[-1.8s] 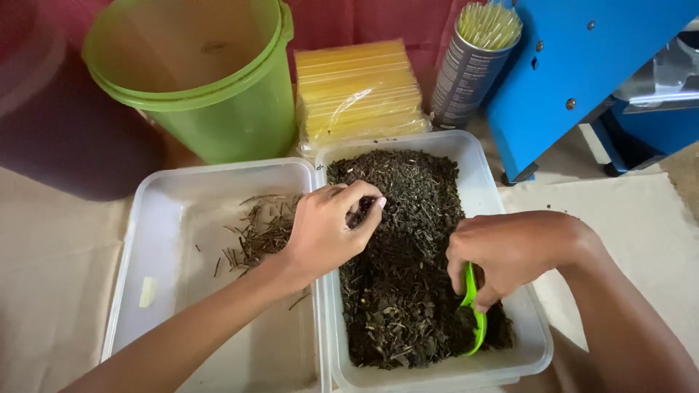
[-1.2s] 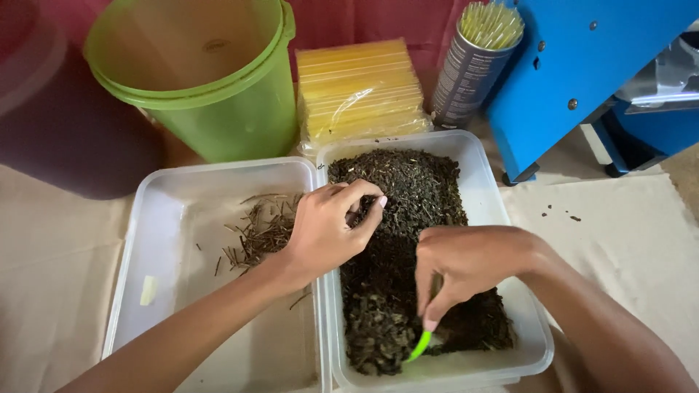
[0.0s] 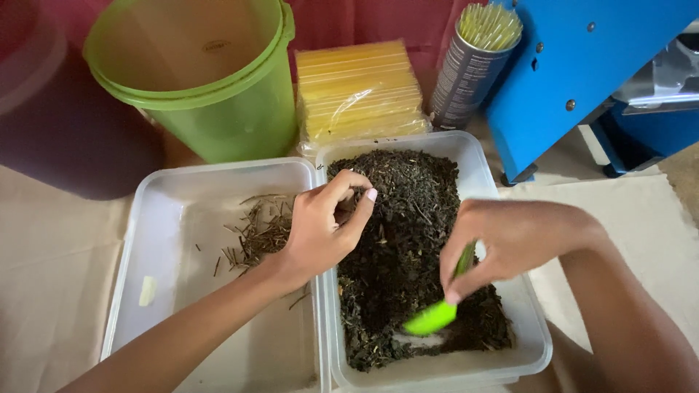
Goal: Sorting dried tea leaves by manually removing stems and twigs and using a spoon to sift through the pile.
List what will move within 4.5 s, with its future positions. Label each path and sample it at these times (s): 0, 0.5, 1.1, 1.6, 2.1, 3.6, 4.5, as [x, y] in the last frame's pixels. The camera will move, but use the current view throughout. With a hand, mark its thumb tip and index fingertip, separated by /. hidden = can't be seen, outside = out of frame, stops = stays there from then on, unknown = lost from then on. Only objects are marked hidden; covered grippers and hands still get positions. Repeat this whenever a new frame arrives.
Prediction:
green plastic spoon: [443, 306] [413, 344] [409, 338] [416, 270] [411, 205] [445, 167] [445, 167]
left hand: [371, 194]/[372, 192] [371, 195]/[372, 196] [376, 196]/[377, 198] [376, 196]/[375, 198] [371, 196]/[376, 191] [370, 194]/[374, 188] [381, 200]/[389, 189]
right hand: [449, 308]/[444, 305] [418, 339]/[402, 335] [418, 338]/[414, 337] [430, 274]/[418, 271] [423, 214]/[414, 210] [444, 181]/[436, 172] [440, 193]/[418, 191]

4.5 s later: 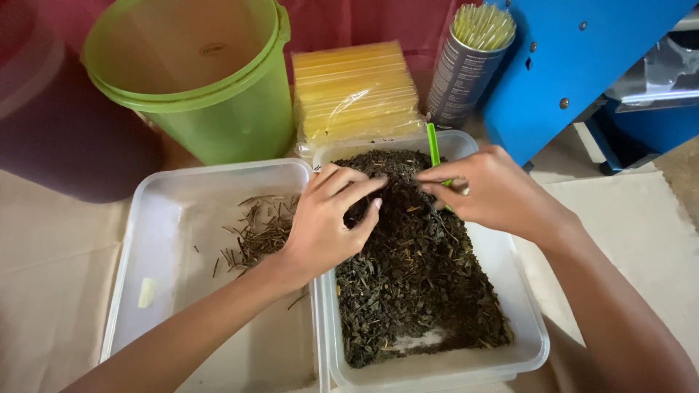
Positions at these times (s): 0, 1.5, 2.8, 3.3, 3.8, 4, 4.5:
left hand: [377, 200]/[386, 189] [383, 211]/[385, 212] [380, 211]/[385, 207] [379, 206]/[384, 202] [381, 208]/[390, 197] [383, 211]/[393, 200] [384, 216]/[392, 212]
right hand: [436, 192]/[415, 190] [449, 234]/[462, 231] [422, 185]/[407, 190] [412, 197]/[400, 200] [411, 200]/[401, 202] [408, 203]/[396, 206] [403, 211]/[393, 215]

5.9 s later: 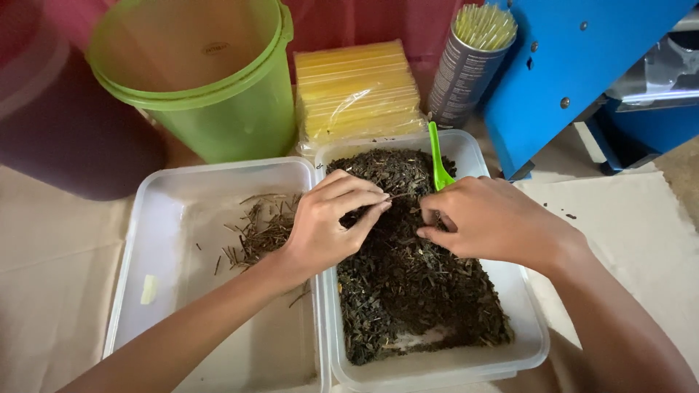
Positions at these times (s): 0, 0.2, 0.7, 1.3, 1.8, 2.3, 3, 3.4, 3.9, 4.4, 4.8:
right hand: [432, 228]/[437, 234] [416, 246]/[409, 237] [420, 221]/[416, 221] [422, 200]/[420, 215] [413, 205]/[406, 213] [416, 208]/[407, 215] [411, 209]/[404, 221] [411, 209]/[404, 223] [408, 211]/[403, 210] [408, 203]/[407, 210] [408, 205]/[406, 212]

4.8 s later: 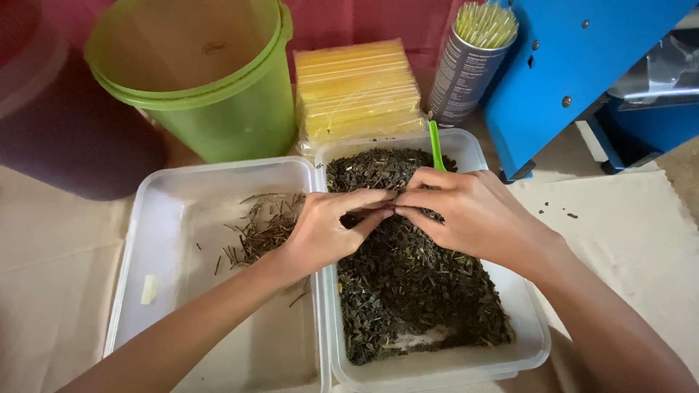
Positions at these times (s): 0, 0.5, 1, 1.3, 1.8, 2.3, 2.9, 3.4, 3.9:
green plastic spoon: [438, 160] [438, 160] [438, 160] [438, 160] [438, 160] [438, 160] [440, 171] [448, 147] [450, 164]
thin brown tea stem: [393, 203] [395, 200] [394, 206] [395, 206] [396, 206] [396, 207] [405, 210] stops
right hand: [409, 205]/[407, 213] [410, 203]/[413, 206] [411, 208]/[411, 217] [411, 212]/[410, 218] [409, 213]/[408, 218] [408, 215]/[406, 214] [434, 175]/[446, 155] [454, 141]/[445, 137] [448, 157]/[442, 150]

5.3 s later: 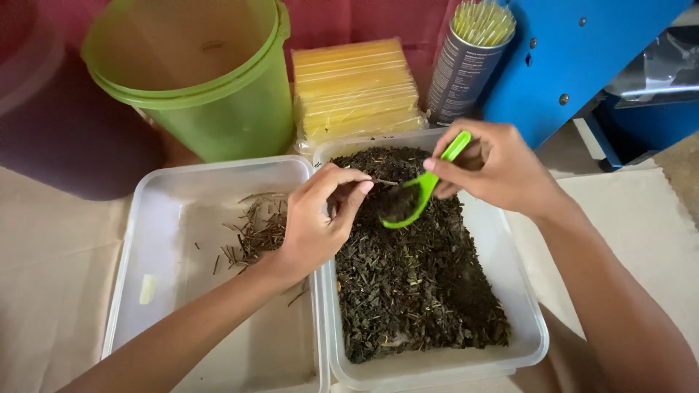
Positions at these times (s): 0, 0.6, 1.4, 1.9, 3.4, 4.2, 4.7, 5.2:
green plastic spoon: [427, 182] [423, 136] [448, 188] [446, 215] hidden [443, 200] [451, 183] [446, 178]
thin brown tea stem: [383, 181] [385, 183] [386, 184] [387, 185] [390, 190] [387, 187] [395, 197] [399, 200]
left hand: [367, 185]/[368, 182] [370, 184]/[371, 182] [370, 185]/[374, 183] [371, 186]/[374, 185] [373, 188]/[378, 189] [369, 187]/[373, 188] [379, 199]/[382, 193] [385, 206]/[387, 199]
right hand: [429, 171]/[429, 165] [438, 133]/[424, 132] [449, 178]/[440, 184] [448, 198]/[454, 190] [426, 204]/[417, 200] [427, 203]/[406, 194] [446, 178]/[447, 187] [452, 171]/[457, 185]

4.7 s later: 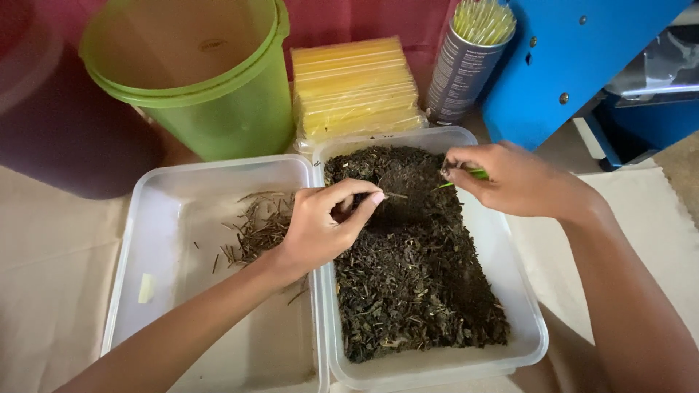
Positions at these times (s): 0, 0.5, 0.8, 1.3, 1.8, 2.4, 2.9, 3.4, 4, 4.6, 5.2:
green plastic spoon: [450, 181] [445, 176] [441, 173] [435, 164] [443, 176] [440, 168] [442, 175] [444, 159] stops
thin brown tea stem: [394, 195] [398, 198] [397, 196] [395, 193] [393, 190] [388, 184] [392, 186] [394, 193] [392, 199] [398, 196] [349, 203]
left hand: [378, 197]/[381, 191] [384, 204]/[386, 198] [384, 203]/[386, 197] [383, 203]/[385, 197] [377, 197]/[378, 191] [375, 194]/[377, 182] [377, 197]/[380, 185] [380, 202]/[383, 190] [383, 208]/[389, 208] [389, 204]/[396, 202] [339, 209]/[350, 198]
right hand: [446, 176]/[446, 186] [451, 170]/[456, 183] [452, 168]/[461, 182] [454, 165]/[453, 172] [456, 173]/[460, 183] [437, 164]/[440, 161] [445, 156]/[438, 133] [423, 174]/[417, 161] [402, 204]/[388, 210] [403, 199]/[393, 201] [357, 209]/[352, 209]

